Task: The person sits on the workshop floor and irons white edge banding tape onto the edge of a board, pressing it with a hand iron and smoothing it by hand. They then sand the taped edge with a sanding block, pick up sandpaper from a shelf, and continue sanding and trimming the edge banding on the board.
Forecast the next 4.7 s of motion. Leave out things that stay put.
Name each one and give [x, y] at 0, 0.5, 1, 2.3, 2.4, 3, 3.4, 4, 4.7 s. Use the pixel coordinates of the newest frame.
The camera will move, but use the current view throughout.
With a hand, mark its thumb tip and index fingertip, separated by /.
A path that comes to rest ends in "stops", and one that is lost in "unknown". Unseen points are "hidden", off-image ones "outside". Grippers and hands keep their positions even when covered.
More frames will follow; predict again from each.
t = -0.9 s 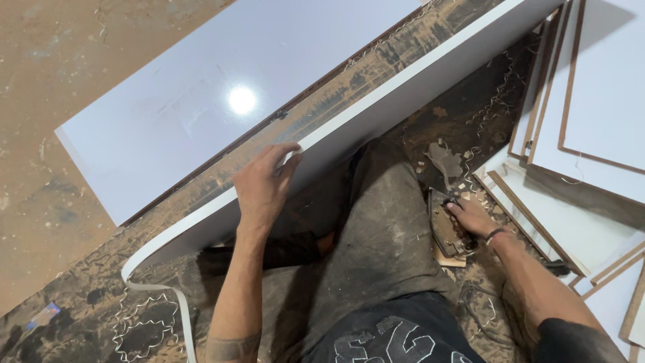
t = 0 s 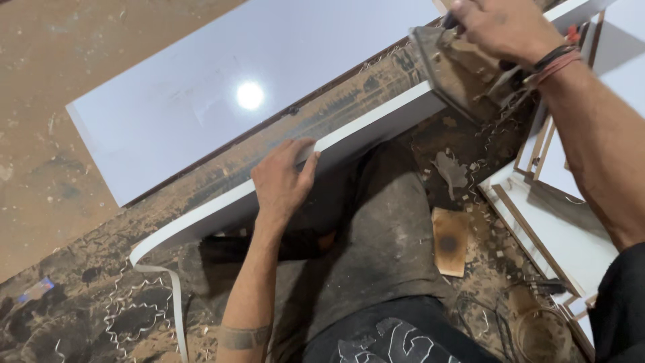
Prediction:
metal hand iron with black handle: [472, 71] [378, 114] [516, 46] [518, 48] [518, 49] [258, 184] [185, 214] [175, 217] [170, 222]
long white laminated board: [378, 126] [385, 132] [372, 131] [357, 140] [356, 141] [361, 136] [310, 169] [315, 163] [315, 163]
white edge banding tape: [217, 203] [217, 206] [216, 208] [208, 210] [206, 211] [168, 234] [127, 255] [158, 234] [145, 246]
left hand: [316, 155]/[311, 142] [317, 154]/[310, 144] [318, 155]/[310, 146] [240, 197]/[230, 190] [241, 197]/[231, 190] [206, 217]/[199, 208] [141, 245]/[143, 239] [164, 226]/[165, 233] [138, 250]/[144, 256]
right hand: [459, 8]/[464, 23] [364, 80]/[371, 78] outside/[519, 22] unknown

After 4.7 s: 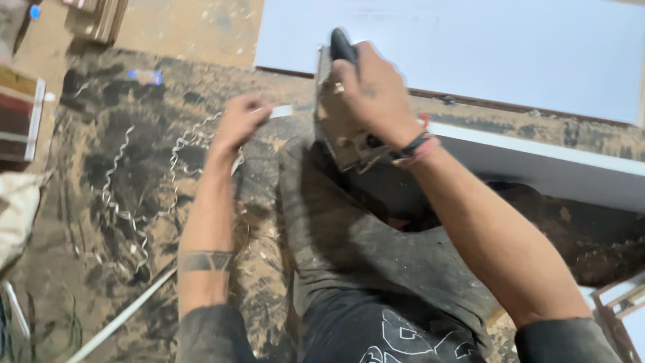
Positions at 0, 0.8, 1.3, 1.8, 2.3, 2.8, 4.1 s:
metal hand iron with black handle: [347, 109] [349, 121] [459, 138] outside [329, 121] [561, 147] [528, 301]
long white laminated board: [504, 159] [531, 161] [598, 172] [529, 164] [540, 162] [587, 176] [550, 169]
white edge banding tape: [280, 111] [300, 104] [309, 108] [310, 110] [278, 73] [313, 111] [319, 113]
left hand: [275, 109]/[272, 118] [300, 131]/[301, 98] [299, 118]/[299, 98] [307, 116]/[305, 105] [262, 99]/[277, 88] [301, 116]/[302, 102] [289, 83]/[304, 91]
right hand: [340, 63]/[355, 65] [332, 71]/[344, 72] [436, 90]/[445, 89] [622, 122]/[609, 127] [315, 74]/[325, 75] [521, 104]/[522, 96] [617, 135]/[609, 133]

